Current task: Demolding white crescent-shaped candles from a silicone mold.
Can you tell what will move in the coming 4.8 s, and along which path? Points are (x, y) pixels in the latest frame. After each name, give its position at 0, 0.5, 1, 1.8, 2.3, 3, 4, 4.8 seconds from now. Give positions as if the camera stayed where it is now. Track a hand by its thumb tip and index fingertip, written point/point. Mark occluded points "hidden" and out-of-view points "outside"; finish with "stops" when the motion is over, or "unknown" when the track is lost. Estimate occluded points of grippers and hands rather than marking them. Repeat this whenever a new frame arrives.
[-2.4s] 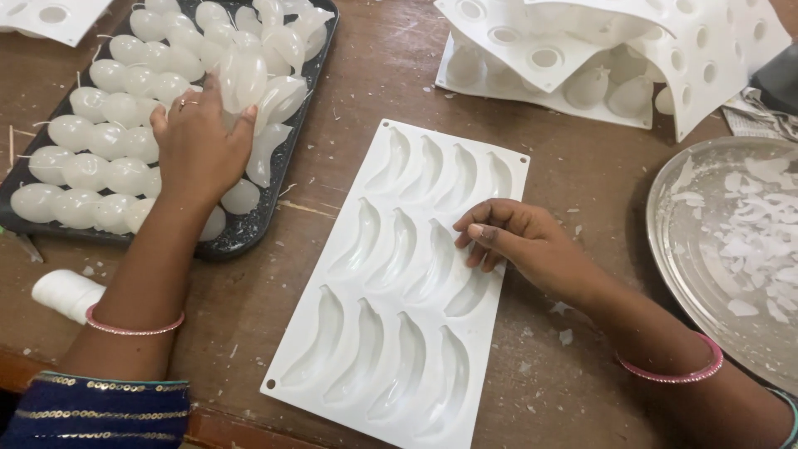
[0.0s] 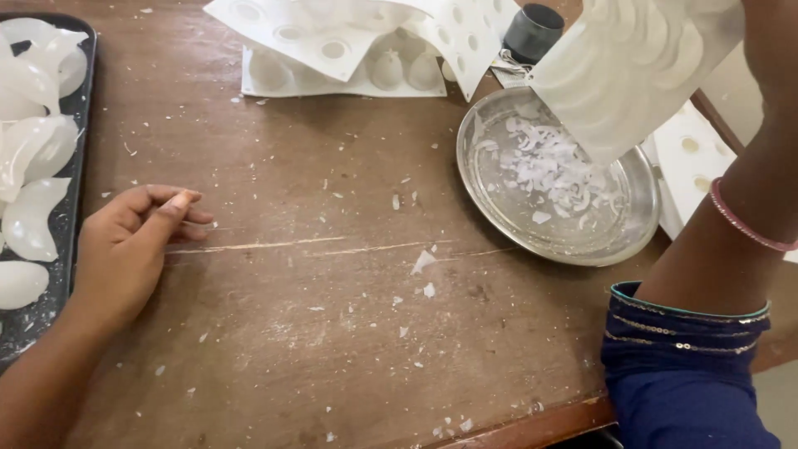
white silicone mold with crescent cavities: hidden (641, 71) (638, 61) outside (678, 37) outside stops
left hand: (181, 201)/(196, 201) (185, 190)/(201, 196) (173, 190)/(188, 196) (168, 230)/(180, 235) (216, 222)/(221, 226) (233, 225)/(232, 228) (230, 227)/(228, 224) (229, 224)/(225, 220)

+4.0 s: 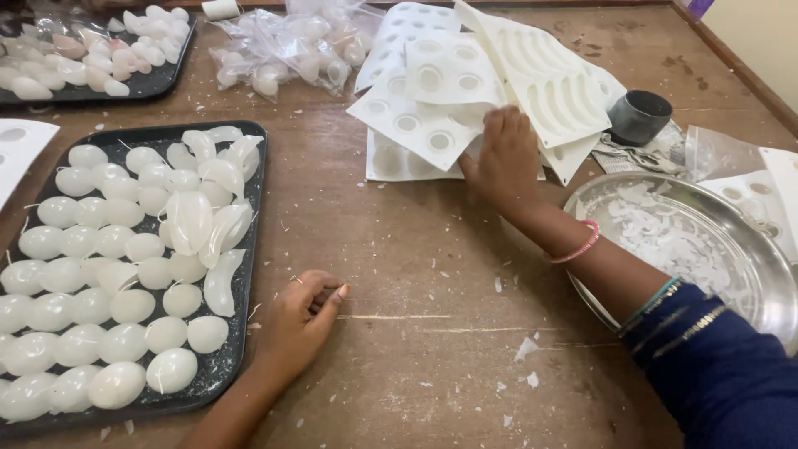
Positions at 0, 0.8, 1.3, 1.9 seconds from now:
white silicone mold with pear-shaped cavities: (443, 162) (439, 156) (445, 175) (470, 264)
left hand: (341, 291)/(338, 287) (343, 290)/(337, 285) (346, 292)/(338, 274) (374, 286)/(369, 249)
right hand: (466, 149)/(482, 115) (441, 156)/(461, 143) (464, 117)/(471, 131) (484, 223)/(466, 226)

